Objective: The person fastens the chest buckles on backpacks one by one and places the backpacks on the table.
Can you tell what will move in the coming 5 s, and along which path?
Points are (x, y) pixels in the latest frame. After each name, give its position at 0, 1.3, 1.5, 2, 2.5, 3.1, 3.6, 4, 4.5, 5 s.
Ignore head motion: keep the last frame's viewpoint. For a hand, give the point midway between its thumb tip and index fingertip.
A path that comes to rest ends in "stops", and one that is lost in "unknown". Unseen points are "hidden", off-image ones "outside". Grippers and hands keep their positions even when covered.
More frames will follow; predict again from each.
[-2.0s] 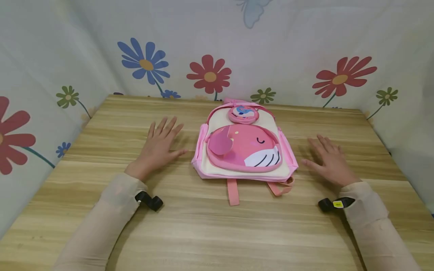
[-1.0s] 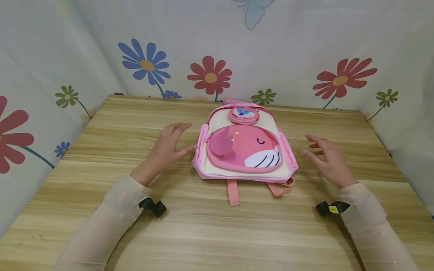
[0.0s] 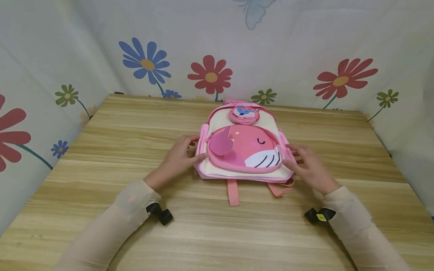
pink whale backpack: (243, 145) (244, 144) (243, 143) (241, 141) (236, 138) (229, 136) (223, 134) (219, 132) (216, 132) (213, 132)
left hand: (201, 145) (204, 142) (203, 139) (201, 131) (199, 124) (199, 113) (200, 106) (199, 101) (198, 97) (203, 95)
right hand: (278, 153) (275, 155) (274, 155) (271, 155) (267, 155) (259, 155) (251, 156) (245, 157) (236, 159) (229, 161)

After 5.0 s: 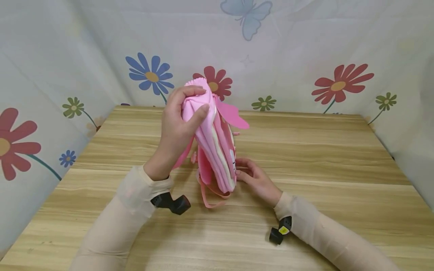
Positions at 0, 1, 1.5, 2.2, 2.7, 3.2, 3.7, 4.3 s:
pink whale backpack: (214, 136) (225, 136) (226, 135) (235, 134) (237, 133) (239, 134) (243, 132) (243, 130)
left hand: (203, 100) (224, 101) (229, 99) (240, 95) (240, 95) (238, 98) (226, 100) (214, 115)
right hand: (230, 166) (249, 156) (271, 119) (253, 83) (240, 90) (238, 95) (241, 93) (242, 93)

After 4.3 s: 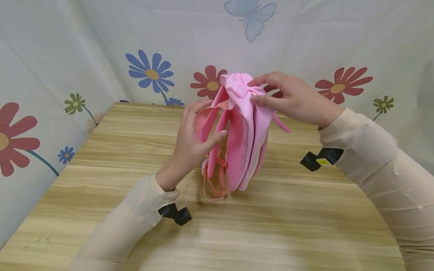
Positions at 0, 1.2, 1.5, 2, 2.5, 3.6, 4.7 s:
pink whale backpack: (245, 132) (244, 133) (245, 133) (249, 134) (254, 134) (259, 134) (266, 139)
left hand: (216, 116) (212, 143) (218, 148) (224, 151) (230, 154) (236, 159) (238, 163)
right hand: (245, 94) (247, 94) (248, 95) (253, 97) (260, 99) (274, 102) (290, 111)

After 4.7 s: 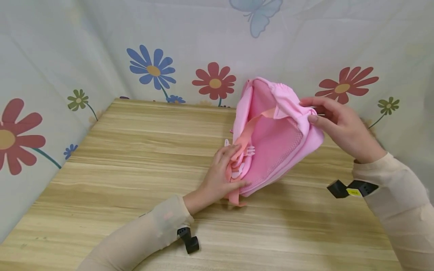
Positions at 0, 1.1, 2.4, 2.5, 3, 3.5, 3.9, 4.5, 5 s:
pink whale backpack: (271, 139) (267, 145) (255, 153) stops
left hand: (241, 163) (240, 164) (240, 171) (241, 171) (242, 172) (243, 172) (239, 162) (227, 151) (226, 154)
right hand: (297, 110) (301, 131) (295, 159) (296, 160) (296, 166) (298, 165) (303, 151) (276, 142) (252, 141)

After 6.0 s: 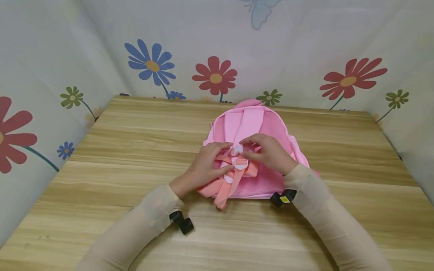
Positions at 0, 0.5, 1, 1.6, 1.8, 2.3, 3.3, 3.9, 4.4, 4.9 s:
left hand: (228, 155) (227, 153) (228, 153) (237, 156) (241, 159) (244, 160) (240, 155) (241, 155) (242, 157) (242, 158)
right hand: (237, 149) (236, 145) (243, 140) (250, 142) (253, 145) (255, 151) (251, 160) stops

